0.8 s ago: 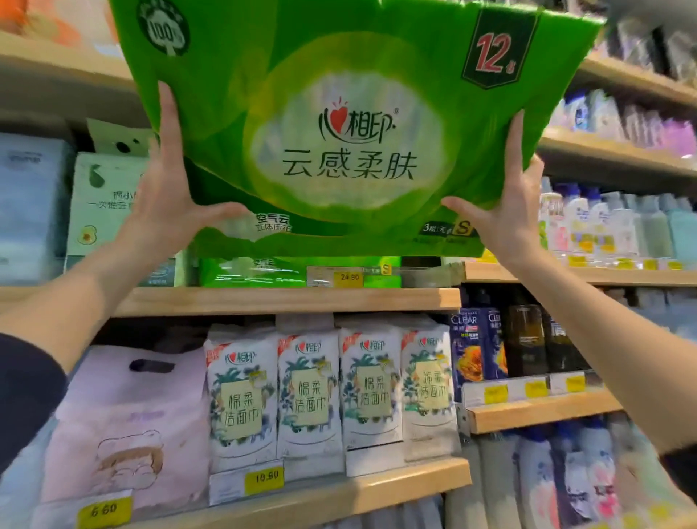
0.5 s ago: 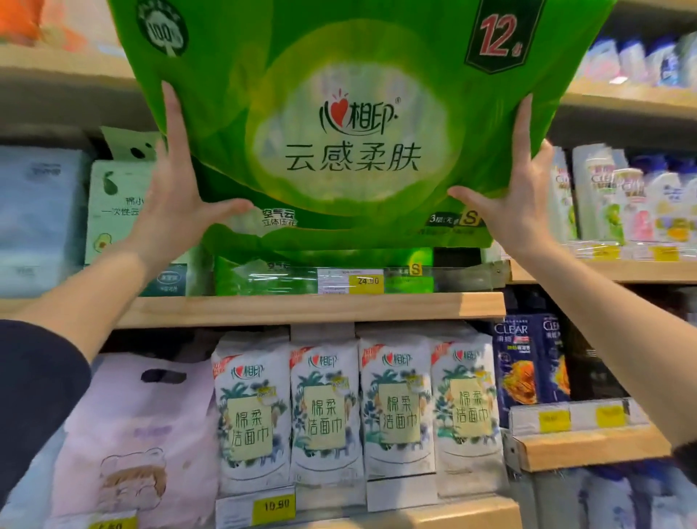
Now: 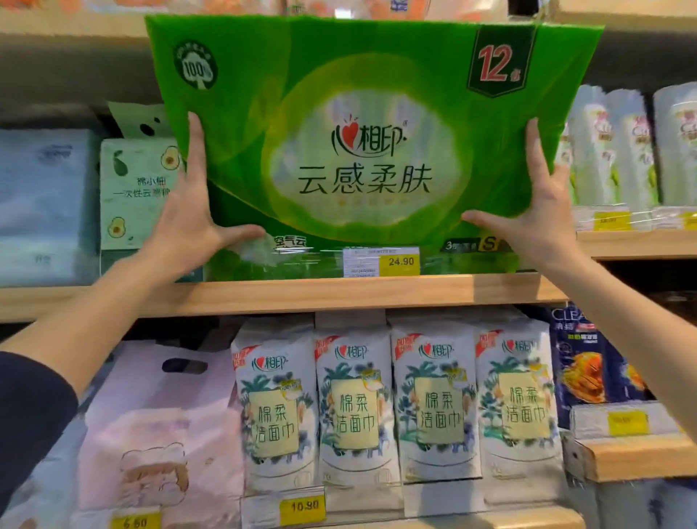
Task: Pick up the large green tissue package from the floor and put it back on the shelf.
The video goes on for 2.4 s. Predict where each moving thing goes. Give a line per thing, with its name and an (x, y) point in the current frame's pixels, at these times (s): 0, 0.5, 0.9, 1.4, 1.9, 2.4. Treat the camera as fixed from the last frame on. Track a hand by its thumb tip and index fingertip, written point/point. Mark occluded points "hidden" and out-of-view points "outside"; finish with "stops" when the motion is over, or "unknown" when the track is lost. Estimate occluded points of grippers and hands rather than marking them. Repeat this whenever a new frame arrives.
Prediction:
large green tissue package: (367, 147) (368, 154) (367, 155) (361, 176) (359, 177) (354, 175)
left hand: (270, 229)/(190, 111) (273, 165)/(199, 75) (314, 158)/(275, 40) (311, 184)/(290, 111) (313, 183)/(290, 112) (262, 204)/(245, 140)
right hand: (461, 210)/(532, 117) (434, 187)/(510, 57) (436, 188)/(474, 45) (428, 198)/(435, 111) (427, 195)/(439, 113) (442, 222)/(451, 148)

